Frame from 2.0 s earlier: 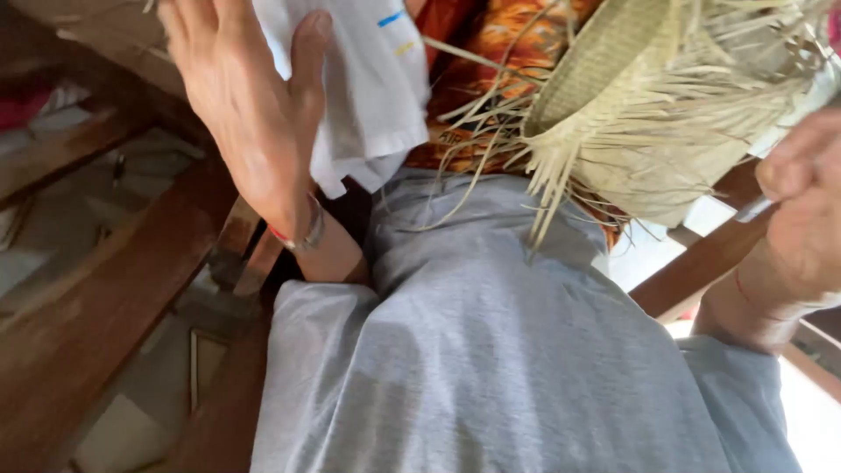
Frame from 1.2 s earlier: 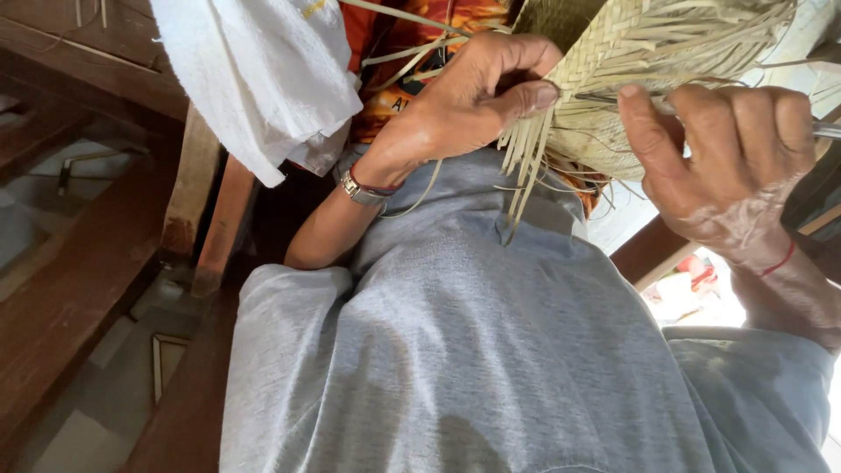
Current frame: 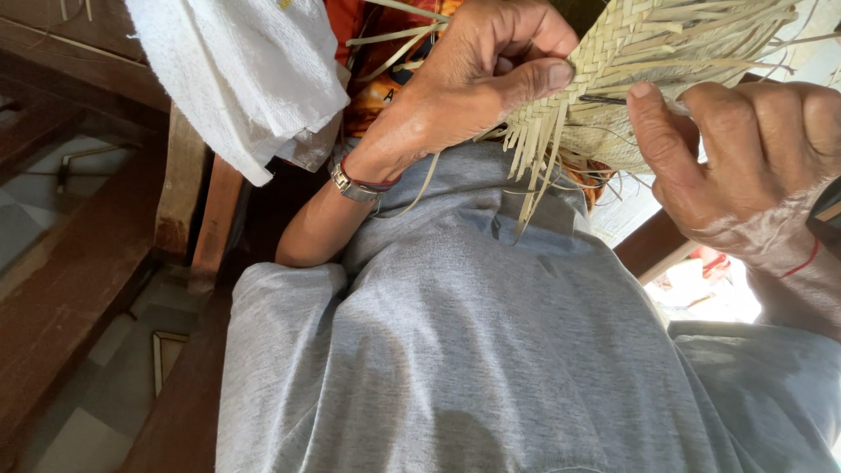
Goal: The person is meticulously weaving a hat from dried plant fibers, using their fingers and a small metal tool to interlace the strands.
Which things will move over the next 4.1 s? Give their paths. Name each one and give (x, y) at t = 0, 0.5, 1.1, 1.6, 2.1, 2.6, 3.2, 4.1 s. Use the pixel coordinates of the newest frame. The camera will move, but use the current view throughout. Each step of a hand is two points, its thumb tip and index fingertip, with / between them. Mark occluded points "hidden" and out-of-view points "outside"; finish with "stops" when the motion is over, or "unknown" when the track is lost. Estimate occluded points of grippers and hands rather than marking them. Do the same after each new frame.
woven straw hat: (644, 63) (643, 64) (642, 64) (639, 57) (640, 39) (626, 23) (623, 24) (618, 25)
slim metal weaving tool: (723, 110) (722, 111) (715, 111) (711, 97) (762, 59) (712, 56) (702, 56) (663, 41)
left hand: (571, 69)/(553, 82) (574, 85)/(565, 84) (564, 103)/(572, 83) (570, 96)/(572, 83) (583, 76)/(607, 26) outside (520, 62)/(516, 75) (504, 64)/(497, 78)
right hand: (667, 94)/(631, 81) (658, 95)/(629, 86) (658, 99)/(615, 90) (635, 80)/(602, 87) (641, 43)/(626, 40) (607, 40)/(588, 43) (637, 33)/(607, 26) (613, 21)/(611, 14)

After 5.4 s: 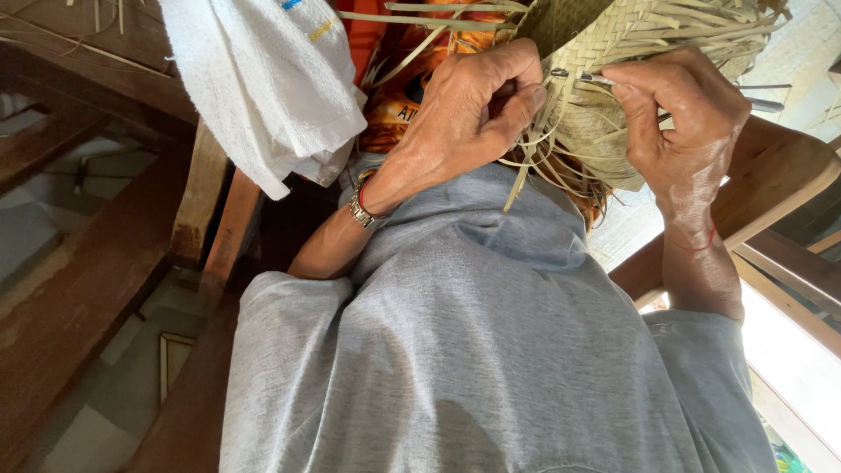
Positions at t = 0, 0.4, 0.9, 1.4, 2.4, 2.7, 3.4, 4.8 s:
woven straw hat: (624, 66) (621, 68) (628, 63) (638, 56) (637, 109) (626, 109) (634, 110) (671, 114)
slim metal weaving tool: (668, 91) (667, 91) (674, 101) (700, 120) (721, 171) (743, 166) (761, 157) (809, 222)
left hand: (532, 96)/(514, 109) (530, 89)/(528, 93) (568, 75)/(540, 85) (560, 112)/(542, 105) (565, 135)/(516, 138) (566, 125)/(519, 135) (569, 143)/(524, 131) (609, 128)/(551, 141)
right hand: (613, 68)/(611, 67) (613, 71)/(612, 70) (617, 71)/(616, 71) (621, 99)/(613, 110) (677, 129)/(603, 131) (735, 139)/(657, 114) (725, 105)/(715, 100) (754, 190)/(708, 169)

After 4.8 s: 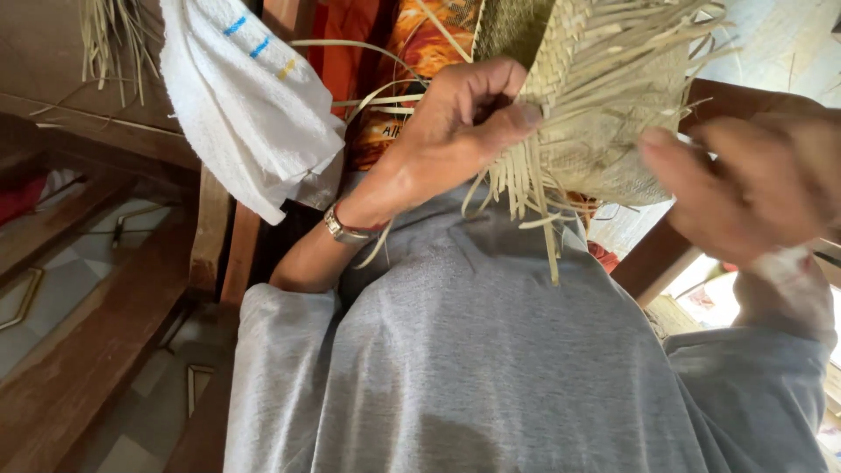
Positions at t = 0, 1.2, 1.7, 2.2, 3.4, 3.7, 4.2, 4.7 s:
woven straw hat: (591, 85) (574, 66) (576, 65) (586, 54) (589, 49) (585, 51) (594, 49) (594, 43)
slim metal weaving tool: (756, 168) (656, 99) (657, 90) (656, 91) (666, 83) (665, 85) (666, 84) (670, 81)
left hand: (540, 108)/(491, 128) (520, 123)/(493, 129) (528, 138)/(539, 60) (522, 74)/(523, 76) (533, 89)/(530, 74) (508, 78)/(520, 79) (473, 111)/(493, 80) (521, 74)/(484, 55)
right hand: (701, 147)/(649, 133) (593, 111)/(551, 113) (572, 108)/(562, 102) (554, 101)/(551, 97) (583, 79)/(563, 86) (595, 78)/(560, 86) (585, 73)/(565, 83) (585, 72)/(572, 79)

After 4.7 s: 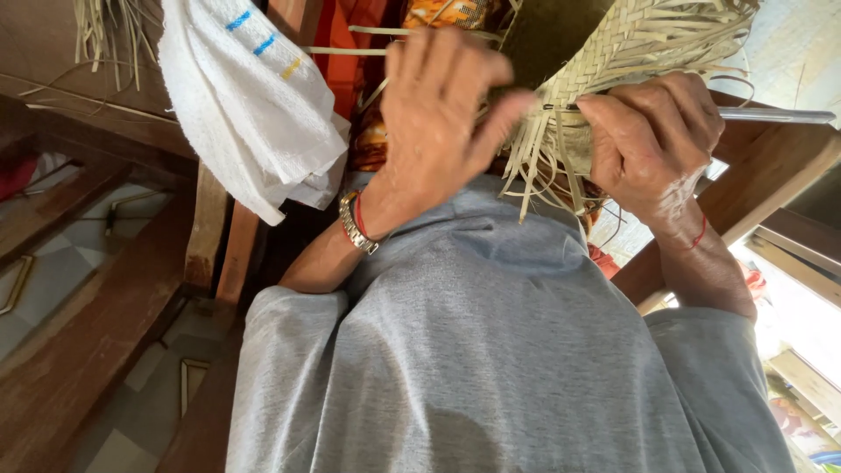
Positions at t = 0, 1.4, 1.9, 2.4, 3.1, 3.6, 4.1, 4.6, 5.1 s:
woven straw hat: (611, 66) (591, 75) (592, 79) (595, 74) (588, 70) (589, 76) (592, 69) stops
slim metal weaving tool: (689, 113) (641, 112) (637, 116) (652, 112) (650, 111) (649, 106) (630, 101) stops
left hand: (536, 95)/(498, 71) (493, 119)/(496, 131) (509, 114)/(501, 131) (522, 118)/(520, 126) (505, 108)/(504, 117) (500, 102)/(499, 115) (485, 109)/(485, 119) (495, 108)/(485, 124) (510, 99)/(494, 122)
right hand: (599, 92)/(585, 98) (574, 97)/(574, 99) (575, 96)/(567, 106) (559, 127)/(567, 91) (555, 95)/(562, 101) (669, 226)/(665, 238) (604, 87)/(608, 87) (592, 95)/(598, 96) (592, 97)/(598, 101)

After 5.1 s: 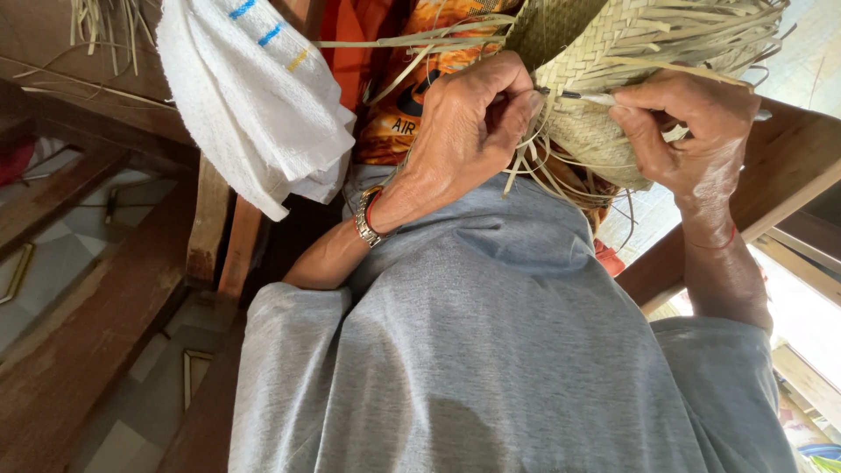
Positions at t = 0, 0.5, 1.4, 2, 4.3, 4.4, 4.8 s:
woven straw hat: (620, 68) (620, 71) (623, 72) (633, 80) outside outside outside
slim metal weaving tool: (654, 102) (654, 110) (692, 154) (780, 182) hidden outside outside
left hand: (529, 96)/(511, 120) (532, 101)/(519, 121) (531, 134)/(544, 128) (538, 144)/(493, 148) outside/(547, 3) outside outside/(540, 3)
right hand: (613, 93)/(619, 98) (612, 97)/(615, 103) (567, 129)/(585, 122) (654, 152)/(555, 151) (811, 83)/outside outside outside

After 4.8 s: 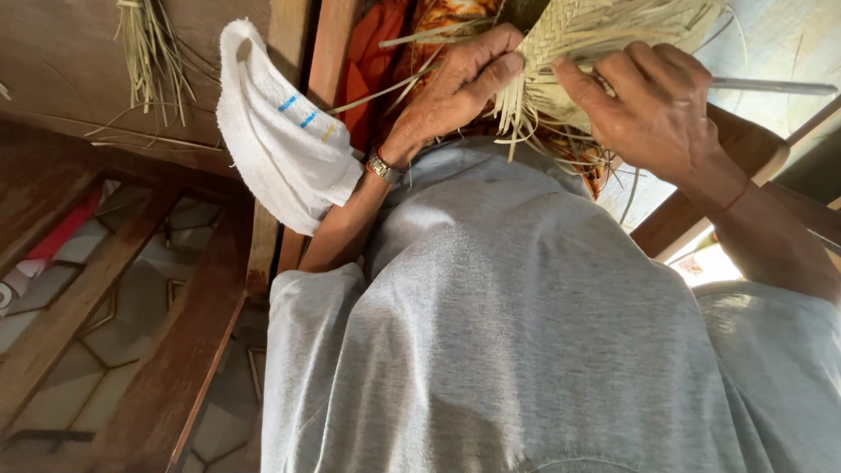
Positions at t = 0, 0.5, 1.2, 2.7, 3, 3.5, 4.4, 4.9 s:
woven straw hat: (602, 50) (573, 98) (555, 36) (524, 55) (507, 57) (498, 59) (507, 52) (473, 56)
slim metal weaving tool: (696, 81) (686, 97) (624, 73) (666, 40) (647, 28) (649, 3) (635, 39) (603, 54)
left hand: (519, 66)/(506, 79) (528, 133)/(521, 134) (477, 28)/(463, 59) (471, 46)/(451, 81) (456, 47)/(439, 83) (449, 53)/(435, 85) (420, 29)/(415, 58) outside
right hand: (596, 62)/(564, 61) (605, 67)/(591, 67) (592, 56)/(538, 44) (543, 26)/(511, 29) (530, 16)/(488, 33) (513, 32)/(502, 45) (531, 40)/(489, 58) (506, 58)/(477, 70)

